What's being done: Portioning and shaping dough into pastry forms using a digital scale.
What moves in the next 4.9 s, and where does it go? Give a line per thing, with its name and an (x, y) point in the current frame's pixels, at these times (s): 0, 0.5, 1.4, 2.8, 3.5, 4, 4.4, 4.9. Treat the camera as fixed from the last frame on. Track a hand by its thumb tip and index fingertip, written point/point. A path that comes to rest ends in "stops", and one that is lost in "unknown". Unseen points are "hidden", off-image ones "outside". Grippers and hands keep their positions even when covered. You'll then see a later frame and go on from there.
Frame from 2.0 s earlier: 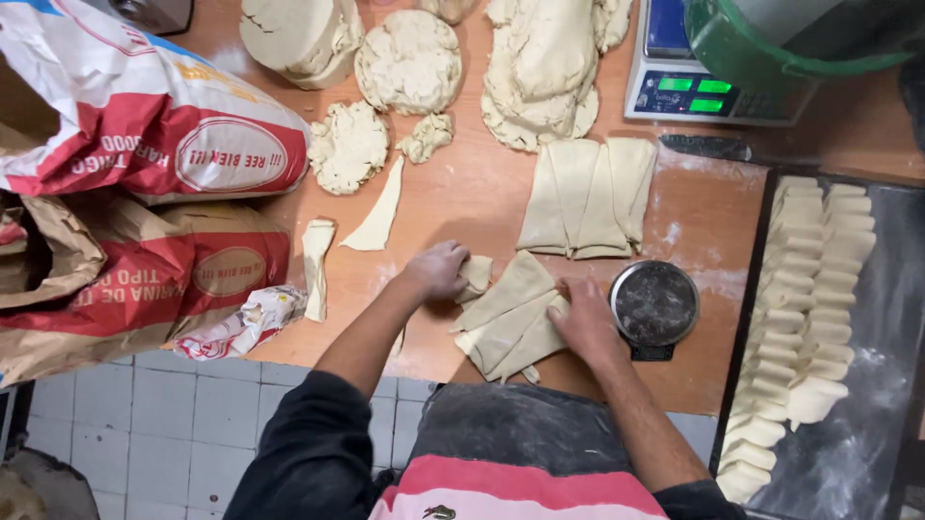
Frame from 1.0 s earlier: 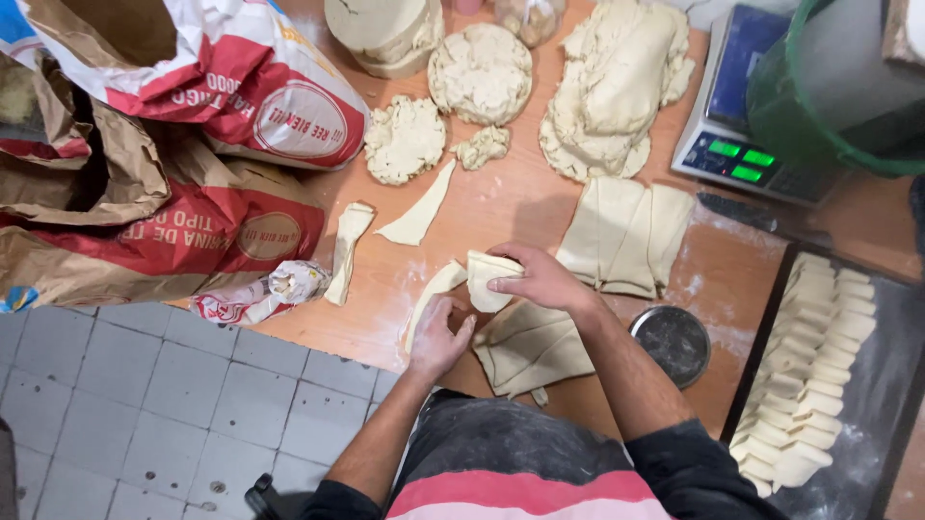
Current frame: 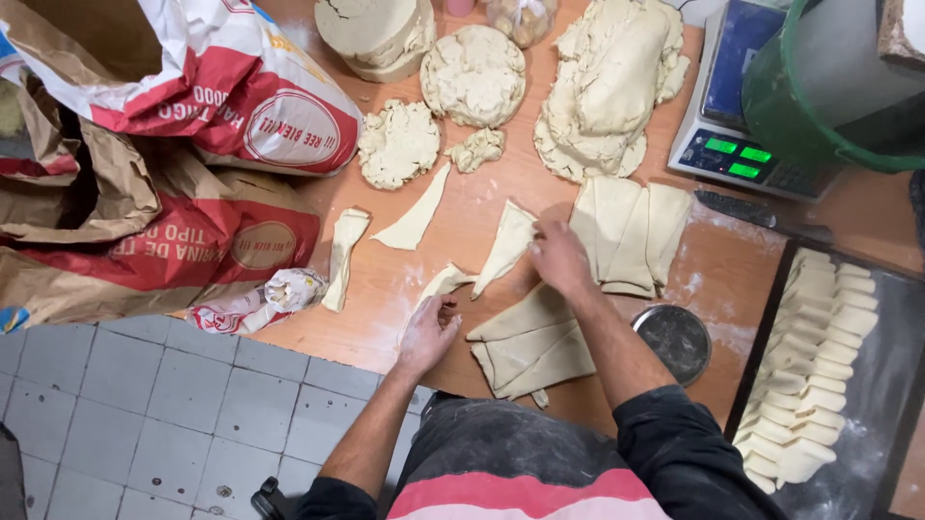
narrow dough strip: (435, 287) (434, 298) (434, 298) (434, 298) (443, 278) (427, 299) (434, 301) (553, 400)
folded dough triangle: (507, 243) (503, 230) (539, 263) stops
long dough triangle: hidden (514, 302) (574, 352) (705, 371) (690, 373) stops
left hand: (457, 316)/(452, 299) (469, 318)/(464, 303) (548, 327)/(549, 322) (636, 347)/(633, 329) (437, 301)/(419, 283) (415, 342)/(402, 314) (408, 318)/(414, 314) (549, 405)/(544, 372)
right hand: (534, 242)/(538, 223) (515, 229)/(530, 211) (553, 363)/(577, 317) (743, 389)/(737, 390) (684, 407)/(687, 398) (535, 403)/(548, 397) (649, 388)/(657, 375) (593, 429)/(593, 393)

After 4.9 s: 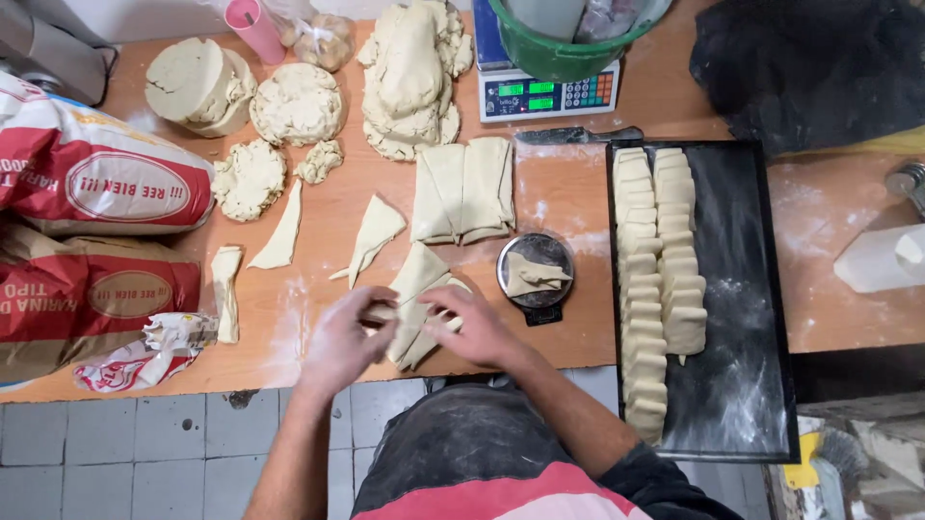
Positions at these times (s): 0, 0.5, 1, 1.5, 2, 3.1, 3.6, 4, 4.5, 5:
narrow dough strip: (383, 312) (483, 322) (526, 300) (592, 288) (526, 320) (509, 341) (516, 361) (514, 362) (503, 372) (478, 373)
small dough scrap: hidden hidden (516, 319) (498, 327) (495, 306) stops
left hand: (390, 321)/(383, 300) (476, 330)/(475, 311) (471, 323)/(468, 318) (472, 331)/(470, 326) (514, 361)/(515, 320) (497, 353)/(496, 356) (499, 371)/(488, 377) (499, 374)/(494, 381) (496, 377)/(492, 383) (480, 383)/(480, 374)
right hand: (428, 326)/(424, 299) (481, 333)/(484, 315) (511, 315)/(518, 308) (577, 300)/(583, 295) (527, 333)/(521, 326) (503, 361)/(506, 336) (507, 374)/(515, 362) (507, 380)/(510, 360) (514, 371)/(513, 357) (526, 274)/(530, 254)

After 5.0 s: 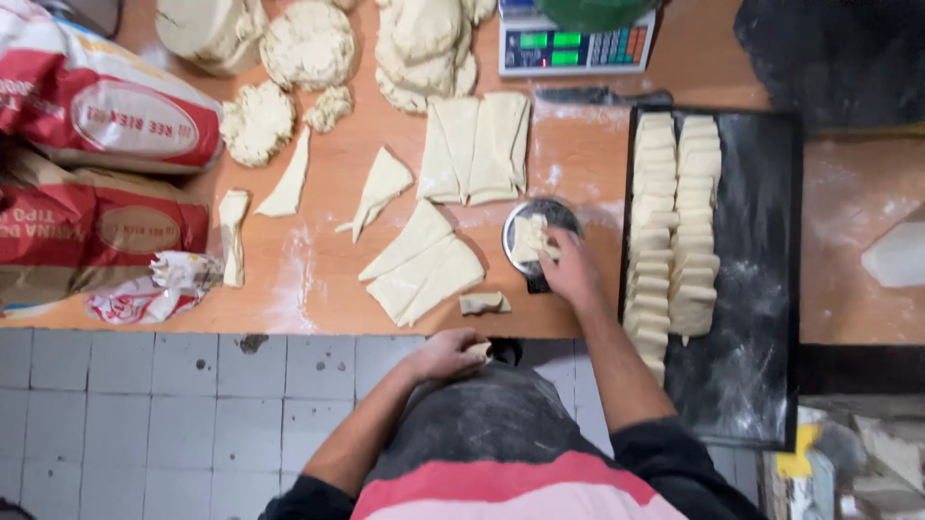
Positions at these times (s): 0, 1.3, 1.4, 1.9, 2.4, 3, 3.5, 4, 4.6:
narrow dough strip: (478, 350) (509, 347) (511, 345) (507, 353) (491, 349) (493, 344) (493, 348) (498, 346) hidden
left hand: (481, 357)/(483, 347) (506, 346)/(502, 352) (503, 354)/(500, 353) (501, 352)/(502, 345) (483, 351)/(494, 337) (490, 348)/(486, 331) (498, 339)/(492, 343) (497, 340)/(491, 337) (481, 311)/(479, 297)
right hand: (539, 251)/(544, 229) (514, 352)/(515, 337) (514, 354)/(515, 335) (522, 344)/(520, 332) (555, 242)/(556, 218) (509, 339)/(504, 335) (505, 347)/(503, 340) (514, 337)/(506, 335) (544, 255)/(550, 244)

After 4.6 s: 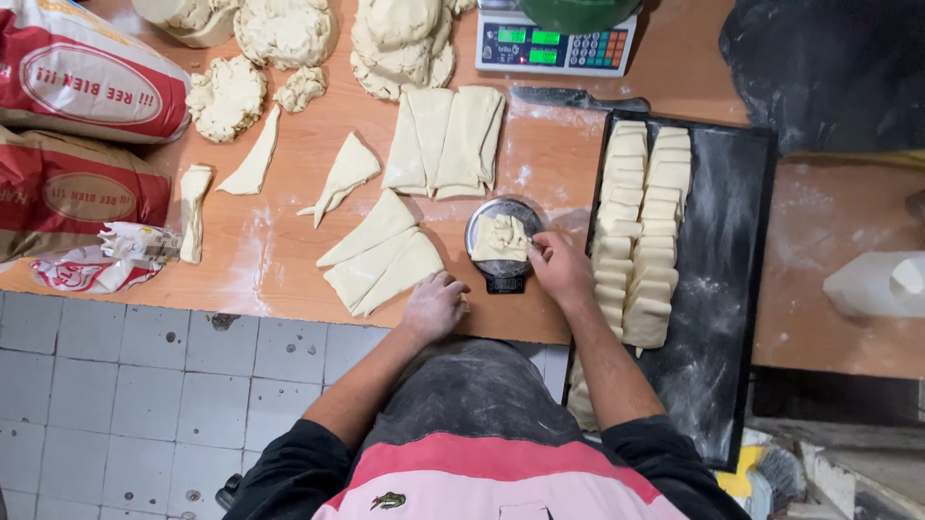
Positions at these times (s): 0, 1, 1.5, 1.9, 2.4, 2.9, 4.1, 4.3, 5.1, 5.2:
long dough triangle: (499, 241) (499, 241) (499, 241) (499, 241) (499, 241) (499, 241) (471, 239) (471, 228) (481, 233) (482, 224)
left hand: (465, 305)/(463, 290) (508, 263)/(510, 255) (502, 291)/(501, 291) (504, 226)/(506, 217) (483, 304)/(489, 300) (487, 347)/(491, 340) (446, 309)/(452, 299) (455, 317)/(454, 300) (482, 275)/(488, 256) (483, 276)/(489, 255)
right hand: (530, 250)/(538, 240) (516, 274)/(515, 254) (531, 258)/(533, 248) (561, 294)/(558, 282) (531, 329)/(534, 319) (494, 348)/(497, 339) (518, 258)/(525, 243) (525, 250)/(532, 242) (526, 267)/(533, 244) (508, 264)/(516, 231)

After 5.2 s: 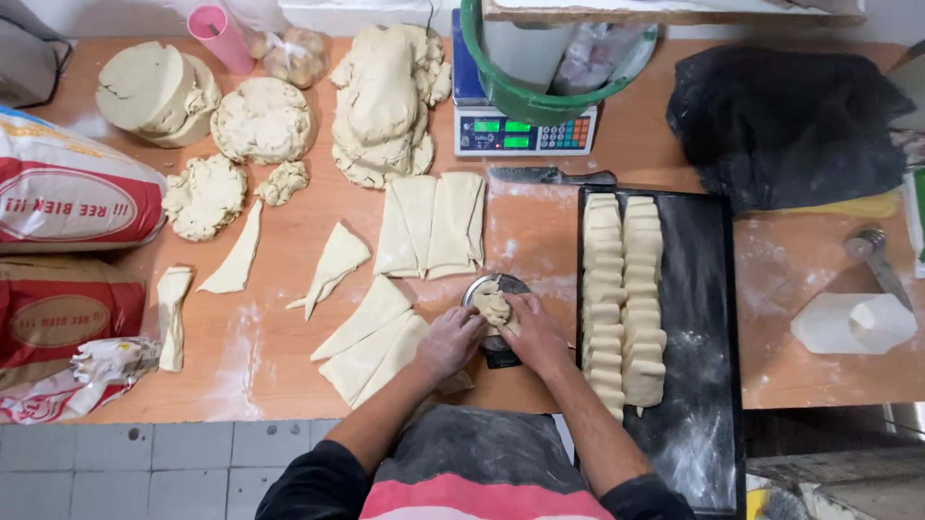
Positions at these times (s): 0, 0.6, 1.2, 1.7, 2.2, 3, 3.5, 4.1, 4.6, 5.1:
long dough triangle: (491, 308) (492, 306) (491, 313) (486, 311) (485, 300) (490, 308) (488, 304) (494, 303) (512, 311) (520, 308)
left hand: (477, 340)/(482, 319) (475, 328)/(475, 316) (481, 322)/(483, 310) (478, 320)/(473, 301) (486, 332)/(484, 320) (484, 324)/(489, 301) (485, 328)/(484, 317) (479, 326)/(484, 318) (487, 329)/(487, 321) (498, 324)/(504, 303)
right hand: (500, 327)/(505, 294) (508, 321)/(510, 311) (500, 328)/(500, 311) (497, 317)/(499, 309) (497, 314)/(502, 311) (500, 332)/(498, 321) (496, 332)/(492, 322) (502, 330)/(495, 314) (528, 326)/(527, 311) (525, 320)/(527, 306)

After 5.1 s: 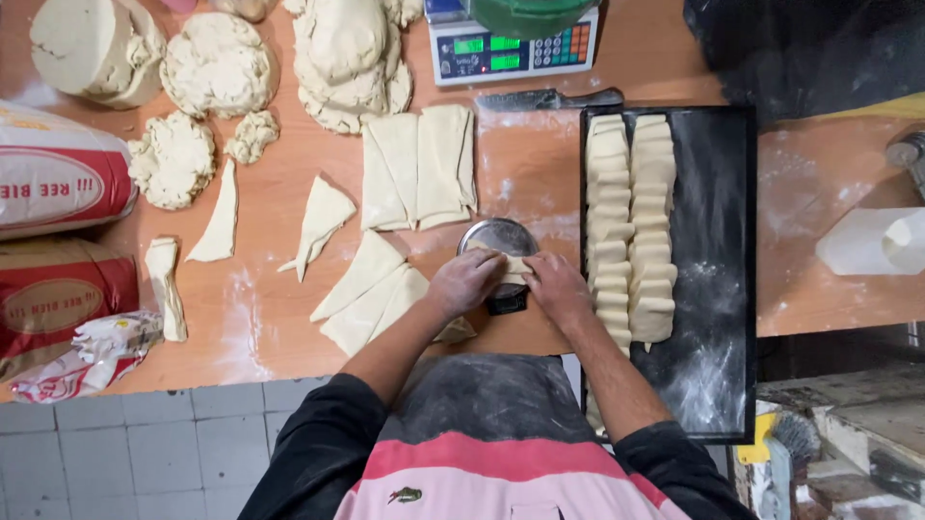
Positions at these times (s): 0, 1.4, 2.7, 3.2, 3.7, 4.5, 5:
long dough triangle: (510, 269) (500, 266) (504, 265) (501, 259) (502, 265) (490, 268) (508, 274)
left hand: (496, 281)/(500, 259) (494, 294)/(509, 282) (466, 298)/(480, 277) (466, 296)/(480, 278) (470, 276)/(475, 252) (472, 308)/(481, 289) (493, 312)/(499, 270)
right hand: (524, 275)/(526, 260) (521, 294)/(521, 280) (502, 305)/(489, 273) (509, 288)/(498, 266) (489, 300)/(484, 269) (503, 284)/(493, 260) (533, 281)/(535, 257)

